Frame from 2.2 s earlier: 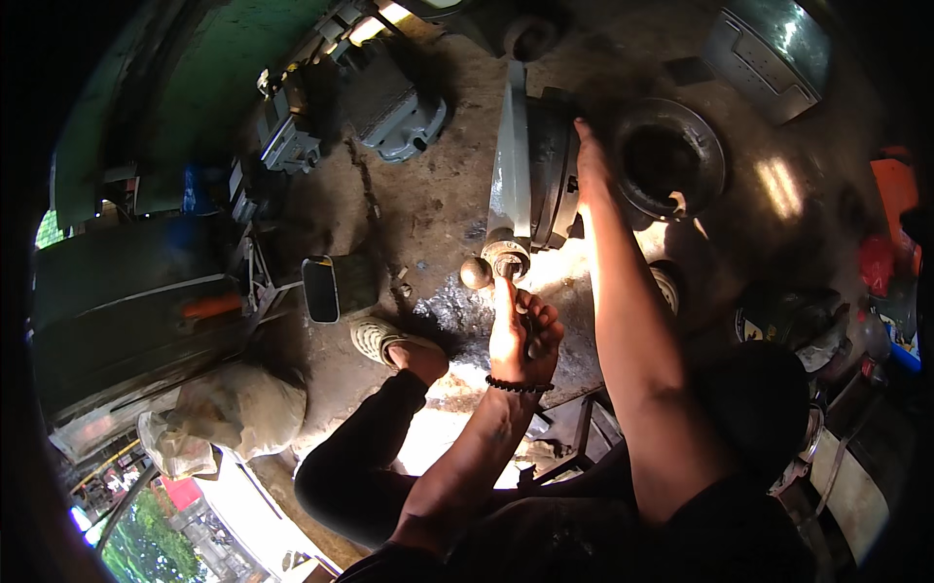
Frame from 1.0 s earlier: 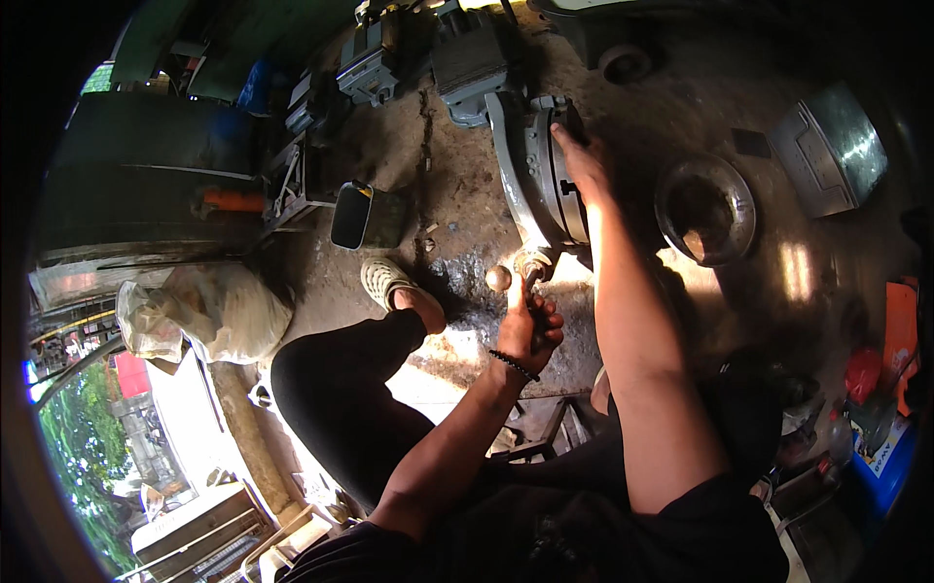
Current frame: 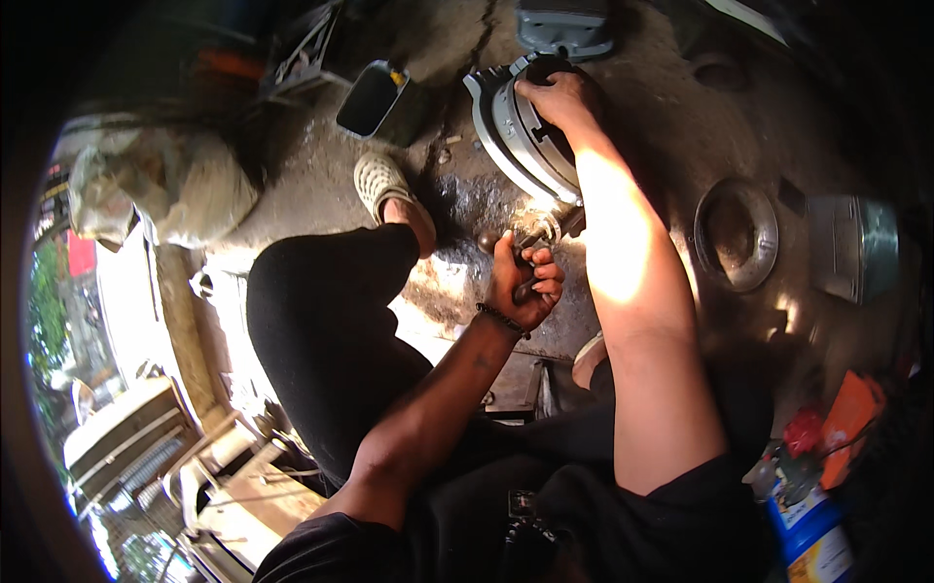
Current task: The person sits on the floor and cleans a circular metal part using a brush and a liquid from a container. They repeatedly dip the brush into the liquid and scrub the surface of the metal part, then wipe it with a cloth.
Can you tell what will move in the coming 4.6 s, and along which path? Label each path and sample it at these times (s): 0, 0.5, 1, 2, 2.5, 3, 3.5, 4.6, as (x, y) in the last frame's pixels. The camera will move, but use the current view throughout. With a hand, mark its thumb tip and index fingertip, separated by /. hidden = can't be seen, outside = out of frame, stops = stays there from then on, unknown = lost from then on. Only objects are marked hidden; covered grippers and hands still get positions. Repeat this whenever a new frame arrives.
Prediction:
round slotted metal rotary table: (534, 134) (509, 135) (519, 156) (525, 163) stops
left hand: (508, 231)/(523, 253) (496, 239)/(499, 255) (516, 270)/(518, 279) (503, 264)/(490, 248) (363, 139)/(363, 118) (378, 143)/(378, 121) (267, 100)/(264, 75) (382, 158)/(321, 129)
right hand: (522, 86)/(550, 86) (669, 42)/(672, 52) (815, 316)/(799, 304) (796, 430)/(790, 425) (801, 462)/(795, 447) (746, 360)/(751, 350) (730, 332)/(736, 319) (478, 69)/(502, 52)

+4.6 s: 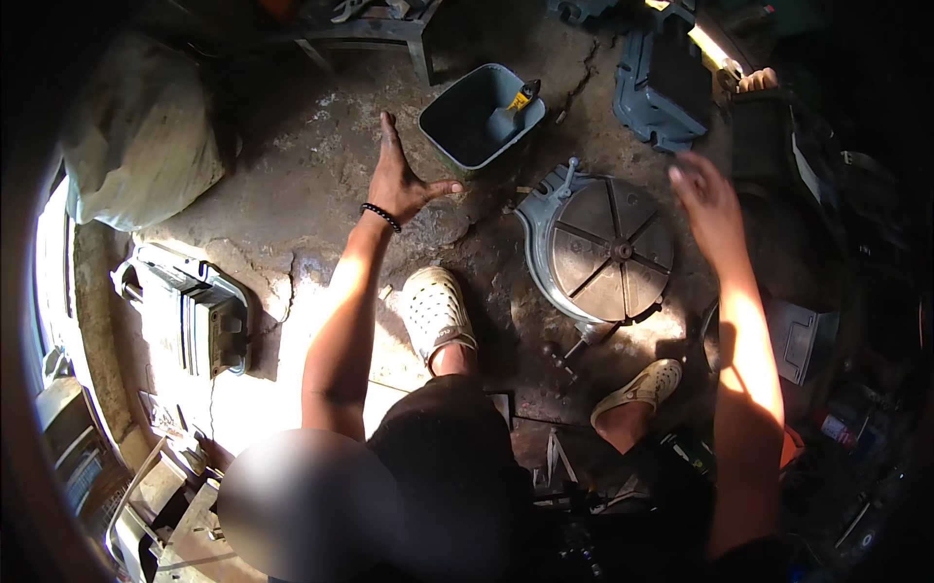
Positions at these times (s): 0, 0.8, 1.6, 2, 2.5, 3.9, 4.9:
square green paint container: (482, 121) (474, 134) (851, 446) (752, 411) (699, 373) (692, 376) (705, 379)
yellow and black handled paintbrush: (515, 105) (495, 126) (868, 462) (778, 429) (718, 373) (713, 410) (726, 401)
left hand: (459, 190)/(378, 114) (483, 198)/(424, 125) (790, 488)/(898, 416) (720, 432)/(744, 385) (663, 399)/(677, 353) (649, 399)/(674, 344) (661, 398)/(684, 352)
right hand: (668, 173)/(677, 156) (497, 127)/(502, 106) (880, 471)/(874, 466) (790, 430)/(785, 423) (720, 375)/(724, 372) (719, 429)/(721, 414) (738, 405)/(736, 403)

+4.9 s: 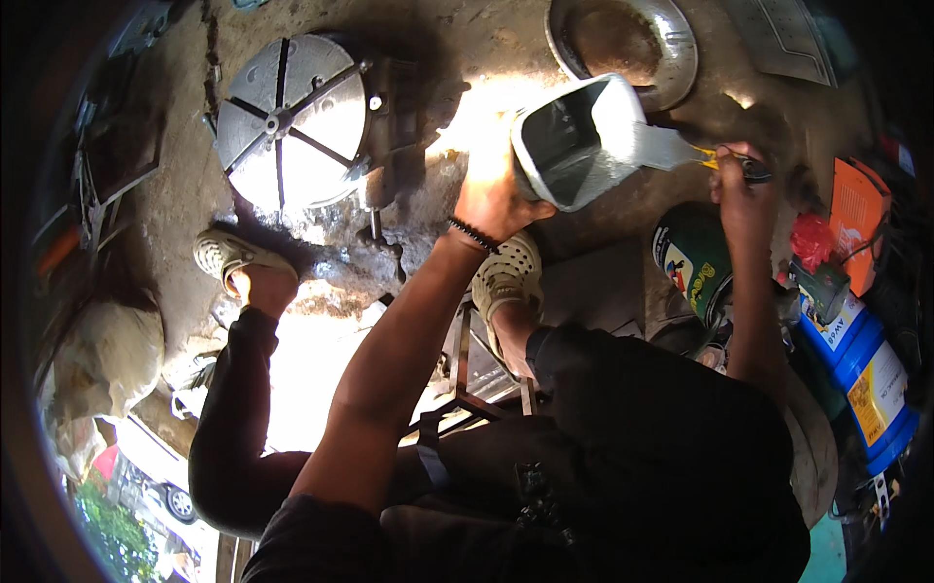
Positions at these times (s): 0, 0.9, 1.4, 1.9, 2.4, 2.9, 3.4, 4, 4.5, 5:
square green paint container: (576, 141) (594, 166) stops
yellow and black handled paintbrush: (693, 153) (707, 176) (707, 195) (713, 186) (713, 216) (679, 215) (781, 190) (808, 215) (799, 207) (787, 185)
left hand: (554, 205)/(520, 121) (568, 222)/(542, 136) (560, 221)/(535, 137) (554, 219)/(528, 143) (556, 211)/(531, 153) (558, 219)/(529, 148) (457, 139)/(449, 119) (656, 141)/(657, 139) (654, 53)/(649, 36) (106, 451)/(90, 434)
right hand: (717, 153)/(715, 150) (736, 172)/(732, 174) (738, 200)/(737, 197) (741, 203)/(741, 196) (735, 244)/(735, 220) (708, 248)/(697, 216) (830, 224)/(816, 203) (826, 247)/(817, 241) (815, 235)/(809, 229) (809, 217)/(801, 213)

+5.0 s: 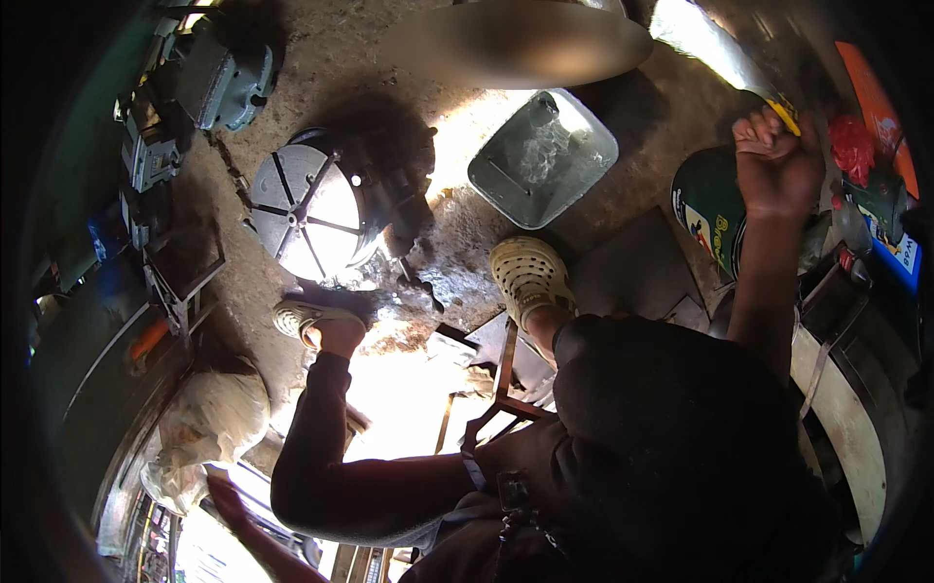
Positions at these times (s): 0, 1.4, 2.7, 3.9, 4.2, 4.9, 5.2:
yellow and black handled paintbrush: (759, 87) (725, 85) (681, 82) (650, 138) (650, 128) (681, 119) (681, 124)
left hand: (212, 482)/(197, 471) (611, 218)/(610, 210) (280, 527)/(267, 525) (248, 413)/(241, 399) (457, 329)/(386, 254) (495, 160)/(515, 142) (499, 163)/(518, 143)
right hand: (802, 115)/(788, 114) (777, 114)/(755, 112) (748, 96)/(715, 86) (703, 120)/(692, 114) (682, 114)/(677, 113) (715, 122)/(713, 112) (728, 146)/(717, 120)

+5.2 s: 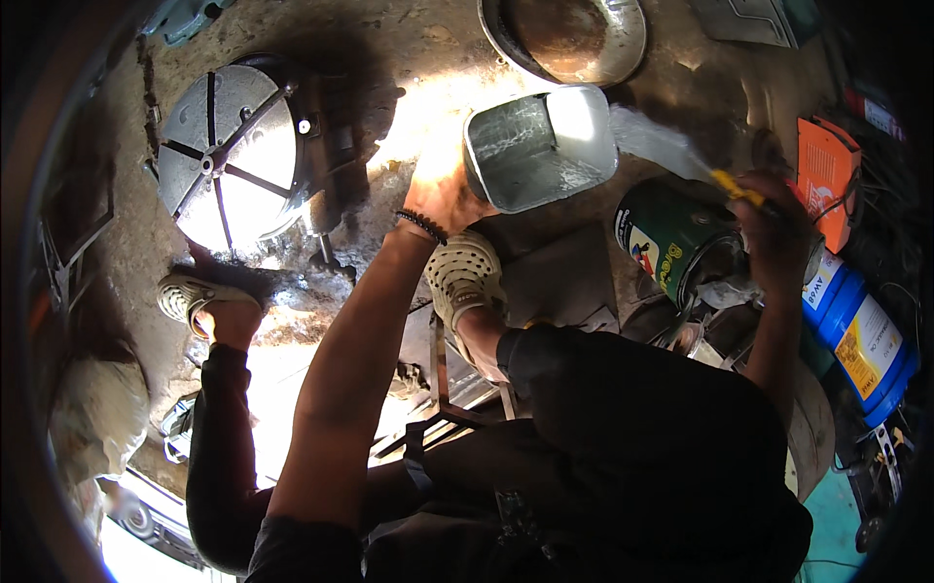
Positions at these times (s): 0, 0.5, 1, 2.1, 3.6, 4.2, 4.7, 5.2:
square green paint container: (540, 147) (538, 146) (578, 151) stops
yellow and black handled paintbrush: (700, 169) (693, 228) (730, 130) (405, 175) (400, 219) (346, 259) (368, 225) (327, 240)
left hand: (487, 146)/(500, 130) (450, 123)/(501, 129) (501, 247)/(475, 172) (145, 447)/(139, 427) (166, 445)/(146, 416) (170, 438)/(147, 410) stops
right hand: (735, 201)/(735, 179) (722, 262)/(714, 231) (779, 173)/(755, 150) (399, 188)/(407, 175) (398, 226)/(396, 219) (359, 270)/(346, 250) (380, 236)/(375, 223) (337, 248)/(328, 231)

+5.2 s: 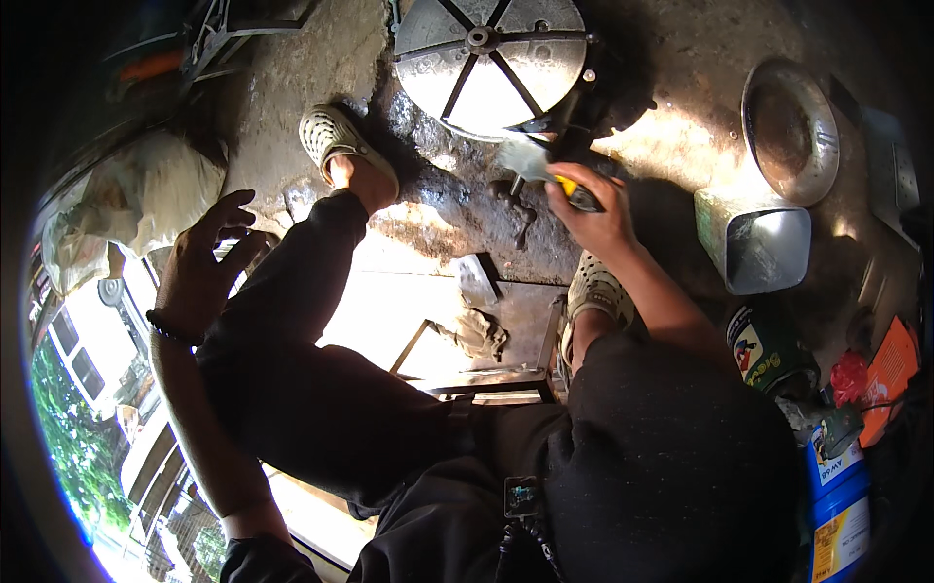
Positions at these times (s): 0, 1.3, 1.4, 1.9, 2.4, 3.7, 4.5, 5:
yellow and black handled paintbrush: (552, 175) (472, 151) (475, 148) (520, 157) (503, 165) (488, 189) (480, 156) (451, 145)
left hand: (258, 239)/(251, 195) (257, 287)/(241, 222) (254, 288)/(238, 224) (243, 298)/(230, 237) (243, 285)/(231, 232) (247, 289)/(234, 229) (236, 300)/(225, 254) (233, 303)/(224, 258)
right hand: (556, 187)/(558, 169) (476, 163)/(477, 148) (479, 159)/(483, 147) (524, 167)/(529, 158) (510, 181)/(505, 159) (504, 209)/(486, 177) (495, 174)/(478, 149) (457, 158)/(449, 139)

